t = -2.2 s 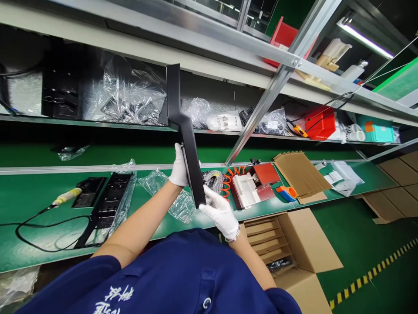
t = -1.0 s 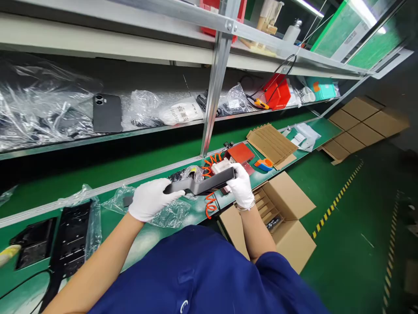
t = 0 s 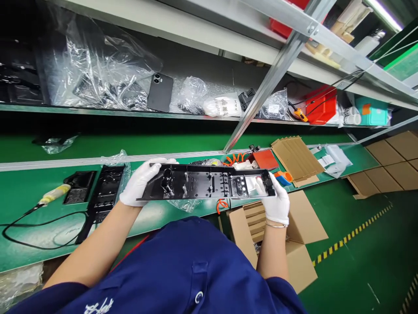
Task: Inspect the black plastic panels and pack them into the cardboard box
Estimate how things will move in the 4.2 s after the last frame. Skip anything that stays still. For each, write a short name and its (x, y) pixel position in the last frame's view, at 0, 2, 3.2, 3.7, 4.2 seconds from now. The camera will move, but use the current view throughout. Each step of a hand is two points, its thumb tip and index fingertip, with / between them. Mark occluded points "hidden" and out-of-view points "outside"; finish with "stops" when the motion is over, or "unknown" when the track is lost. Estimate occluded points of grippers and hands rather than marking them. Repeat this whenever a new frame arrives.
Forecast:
black plastic panel: (208, 183) (184, 187) (241, 233) (235, 235) (233, 237)
clear plastic bag: (183, 204) (183, 204) (168, 186) (176, 195) (179, 199)
left hand: (163, 164)/(166, 162) (135, 144)/(152, 152) (200, 203)/(197, 204) (200, 196)/(197, 201) (205, 204)/(202, 209)
right hand: (276, 181)/(268, 174) (223, 211)/(225, 203) (271, 259)/(269, 262) (261, 253)/(260, 255) (260, 247)/(260, 253)

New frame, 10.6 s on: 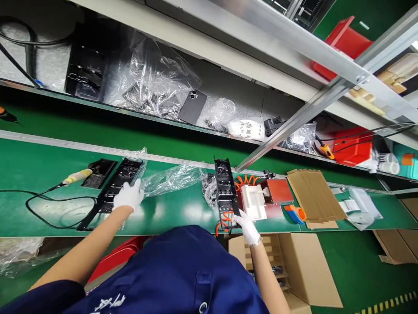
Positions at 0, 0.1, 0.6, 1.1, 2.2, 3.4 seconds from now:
black plastic panel: (226, 194) (235, 197) (238, 216) (238, 208) (229, 209) (230, 208)
clear plastic bag: (171, 180) (170, 180) (173, 179) (198, 220) stops
left hand: (150, 191)/(148, 185) (174, 182)/(174, 175) (203, 187)/(201, 186) (196, 173)/(201, 169) (190, 176)/(195, 157) (187, 174)/(194, 156)
right hand: (233, 216)/(233, 217) (239, 222)/(240, 224) (258, 245)/(255, 250) (280, 234)/(272, 229) (312, 233)/(290, 225) (313, 233)/(294, 225)

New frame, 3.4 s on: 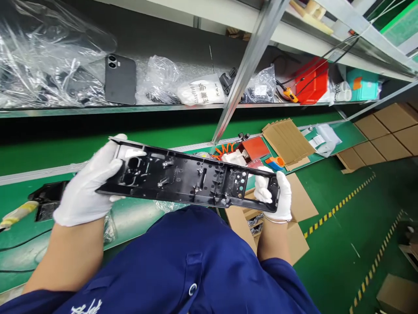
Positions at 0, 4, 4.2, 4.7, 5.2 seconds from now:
black plastic panel: (193, 179) (96, 181) (103, 184) (66, 199) (72, 202)
left hand: (122, 161)/(131, 139) (25, 176)/(114, 146) (42, 178)/(118, 152) (14, 195)/(53, 174) outside/(72, 156)

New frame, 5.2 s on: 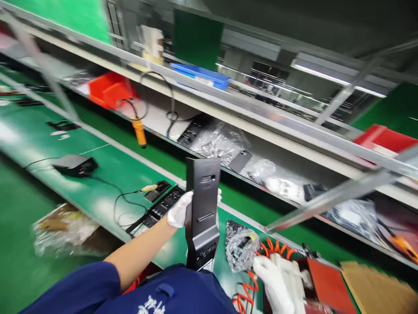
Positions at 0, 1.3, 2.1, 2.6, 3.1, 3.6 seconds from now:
black plastic panel: (203, 212) (236, 232) (234, 234) (237, 227) (281, 286) outside
left hand: (195, 192)/(217, 190) (228, 208)/(235, 209) (226, 212)/(232, 210) (225, 201)/(250, 209) (274, 255)/(271, 252) (247, 269)/(239, 266)
right hand: (255, 253)/(251, 263) (248, 188)/(248, 179) (241, 191)/(245, 183) (278, 239)/(269, 224) outside outside

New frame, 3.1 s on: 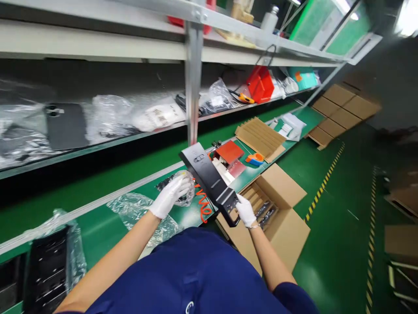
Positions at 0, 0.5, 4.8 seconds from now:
black plastic panel: (210, 181) (241, 201) hidden
left hand: (184, 180)/(188, 176) (182, 203)/(182, 204) unknown
right hand: (232, 202)/(228, 196) (257, 211)/(252, 207) unknown

